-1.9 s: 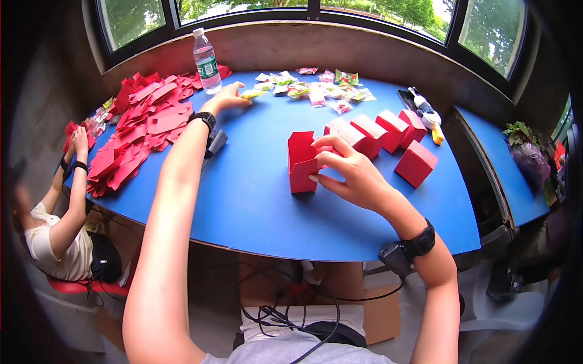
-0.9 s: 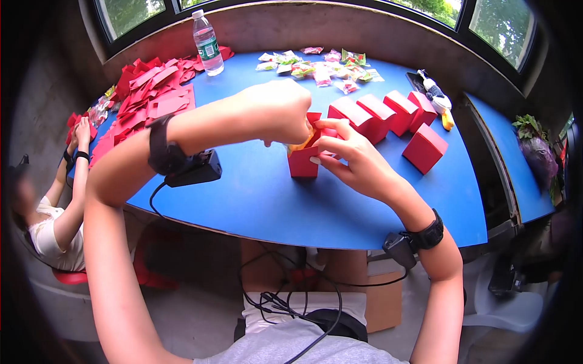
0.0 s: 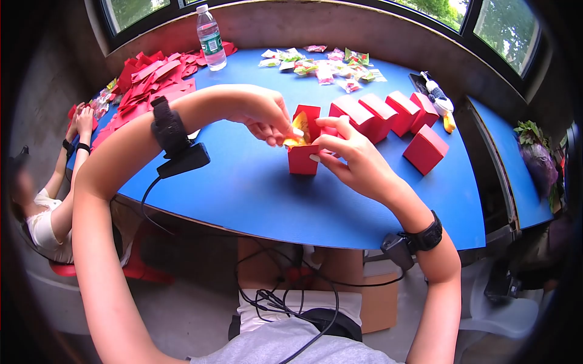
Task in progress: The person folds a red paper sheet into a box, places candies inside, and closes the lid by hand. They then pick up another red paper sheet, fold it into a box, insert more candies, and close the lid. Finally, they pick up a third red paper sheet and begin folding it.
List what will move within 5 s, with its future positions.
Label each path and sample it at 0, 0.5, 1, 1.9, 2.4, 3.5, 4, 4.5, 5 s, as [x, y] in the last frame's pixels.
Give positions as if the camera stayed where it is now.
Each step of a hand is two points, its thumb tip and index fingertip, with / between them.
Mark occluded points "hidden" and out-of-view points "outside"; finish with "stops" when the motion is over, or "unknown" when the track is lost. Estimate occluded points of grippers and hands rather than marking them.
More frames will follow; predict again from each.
white and red candy packet: hidden hidden hidden [294, 95] [307, 135] [301, 138] [301, 138] hidden hidden
left hand: [306, 136]/[282, 142] [299, 143]/[284, 142] [268, 92]/[273, 69] [283, 89]/[276, 89] [301, 133]/[290, 115] [304, 124]/[304, 123] [304, 128]/[323, 90] [280, 148]/[314, 135] [297, 153]/[319, 134]
right hand: [317, 158]/[318, 148] [316, 158]/[312, 146] [320, 158]/[314, 147] [316, 155]/[316, 145] [316, 158]/[310, 145] [314, 151]/[315, 140] [311, 145]/[329, 100] [298, 188]/[306, 112] [308, 173]/[317, 102]

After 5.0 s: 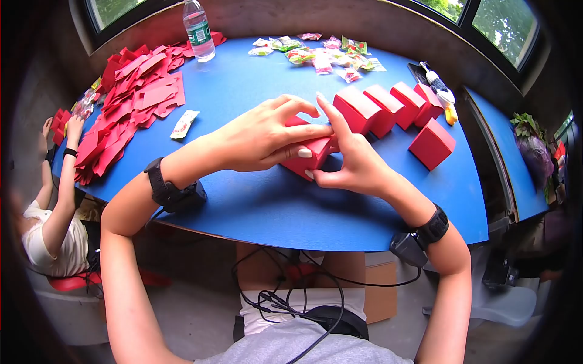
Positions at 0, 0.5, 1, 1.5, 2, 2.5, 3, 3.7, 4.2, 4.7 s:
red paper box: [306, 152] [309, 150] [321, 125] [340, 112] [342, 111] stops
red paper box folded from a flat sheet: hidden hidden hidden [158, 96] [151, 92] [146, 78] [160, 73] [337, 93] [310, 97] [304, 109]
left hand: [301, 152]/[326, 131] [309, 176]/[329, 135] [174, 99]/[166, 77] [176, 100]/[149, 86] [150, 90]/[144, 89] [138, 85]/[137, 81] [138, 70]/[138, 61] [332, 98]/[338, 65] [299, 89]/[310, 59] [292, 84]/[303, 86]
right hand: [314, 173]/[323, 95] [317, 172]/[325, 92] [329, 145]/[324, 105] [345, 130]/[347, 96] [349, 129]/[353, 91] [350, 129]/[353, 93] [354, 120]/[356, 87] [334, 108]/[359, 62] [309, 117]/[351, 51] [299, 131]/[325, 68]

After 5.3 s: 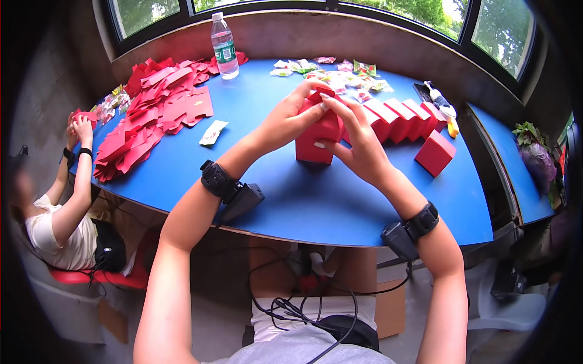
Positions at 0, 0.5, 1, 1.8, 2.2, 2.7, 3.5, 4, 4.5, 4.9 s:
red paper box folded from a flat sheet: [318, 129] [321, 119] [312, 143] [335, 127] stops
left hand: [325, 104]/[323, 85] [314, 93]/[319, 90] [315, 101]/[324, 86] [319, 125]/[337, 113] [315, 125]/[322, 119] [312, 126]/[325, 120] [312, 129]/[332, 118] [325, 122]/[315, 114] [323, 101]/[332, 104] [328, 108]/[336, 104]
right hand: [322, 144]/[326, 99] [330, 135]/[322, 102] [310, 152]/[320, 107] [322, 145]/[345, 97] [322, 145]/[344, 97] [321, 145]/[343, 101] stops

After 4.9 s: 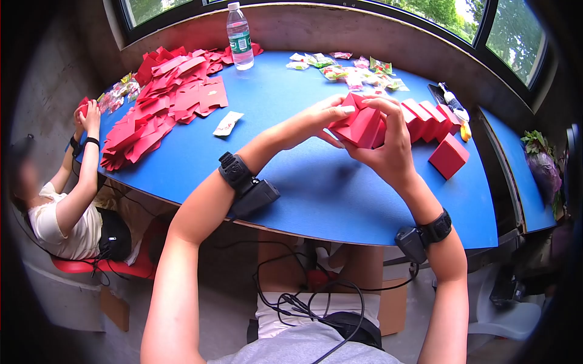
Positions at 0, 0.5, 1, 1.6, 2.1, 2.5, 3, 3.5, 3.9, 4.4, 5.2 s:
red paper box folded from a flat sheet: [360, 123] [355, 127] [361, 125] [359, 143] [341, 104] [334, 104] [330, 100] [328, 111] [327, 109] [322, 102] [312, 80]
left hand: [352, 105]/[357, 102] [357, 114]/[359, 106] [343, 99]/[355, 107] [331, 190]/[374, 96] [337, 150]/[350, 87] [339, 138]/[346, 98] [334, 131]/[336, 98] [331, 137]/[331, 109] [330, 135]/[331, 107] [329, 129]/[331, 103] [328, 99]/[310, 65]
right hand: [347, 142]/[369, 101] [342, 145]/[363, 104] [348, 134]/[376, 96] [380, 103]/[353, 102] [375, 124]/[354, 143] [356, 267]/[348, 269] [324, 268]/[320, 268] [327, 250]/[328, 253] [328, 246]/[330, 247] [349, 246]/[354, 242] [323, 106]/[342, 73]

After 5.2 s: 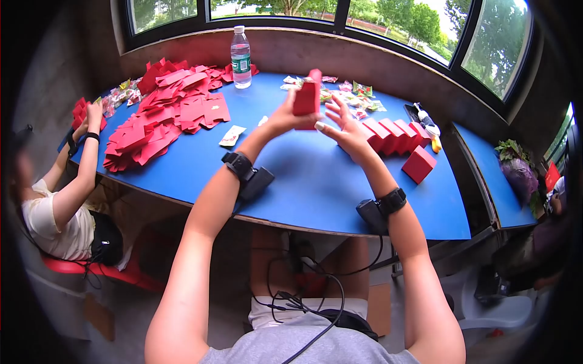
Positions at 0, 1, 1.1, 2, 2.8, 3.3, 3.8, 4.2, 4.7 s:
red paper box folded from a flat sheet: [307, 103] [325, 131] [326, 129] [316, 143] [318, 132] [327, 133] stops
clear and lime green candy packet: [289, 87] [289, 87] [293, 84] [336, 119] hidden hidden hidden hidden hidden
green and yellow candy packet: [322, 95] [322, 95] [322, 95] [322, 95] [322, 95] [322, 95] [318, 93] [306, 101] [306, 101]
left hand: [320, 118]/[305, 90] [287, 91]/[294, 79] [288, 93]/[295, 83] [324, 125]/[324, 119] [308, 103]/[308, 101] [312, 85]/[308, 77] [321, 96]/[319, 91] [328, 100]/[338, 90] [334, 88]/[352, 81]
right hand: [317, 124]/[331, 98] [328, 126]/[339, 104] [330, 127]/[340, 104] [332, 126]/[334, 134] [336, 123]/[334, 128] [343, 126]/[345, 117] [343, 126]/[344, 118] [339, 128]/[340, 121] [339, 132]/[343, 124]

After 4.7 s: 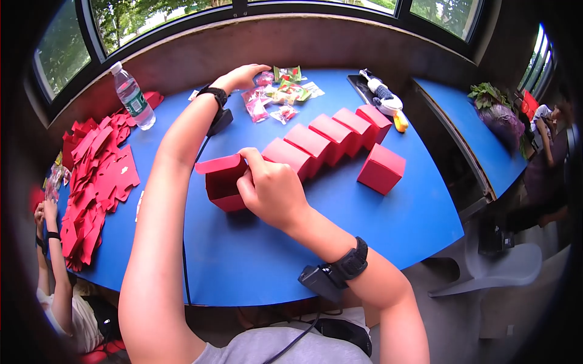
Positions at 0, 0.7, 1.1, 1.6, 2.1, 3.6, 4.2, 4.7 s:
red paper box folded from a flat sheet: [226, 183] [228, 183] [220, 190] [210, 197] [223, 192] [221, 189] [217, 190] [216, 197]
pink candy in clear wrapper: [264, 78] [288, 77] [276, 94] [255, 125] [227, 172] hidden hidden hidden
red candy in clear wrapper: [284, 114] [284, 114] [293, 120] [285, 118] [237, 173] hidden hidden hidden
left hand: [251, 85]/[271, 68] [283, 87]/[281, 83] [290, 131]/[288, 123] [281, 129]/[271, 122] [223, 193]/[218, 183] [223, 199]/[221, 194] [207, 183]/[203, 139] [214, 188]/[225, 174]
right hand: [245, 177]/[248, 163] [246, 173]/[250, 162] [238, 179]/[234, 162] [236, 191]/[220, 181] [236, 184]/[229, 158] [230, 182]/[234, 149] [225, 180]/[238, 145] [233, 167]/[224, 158]

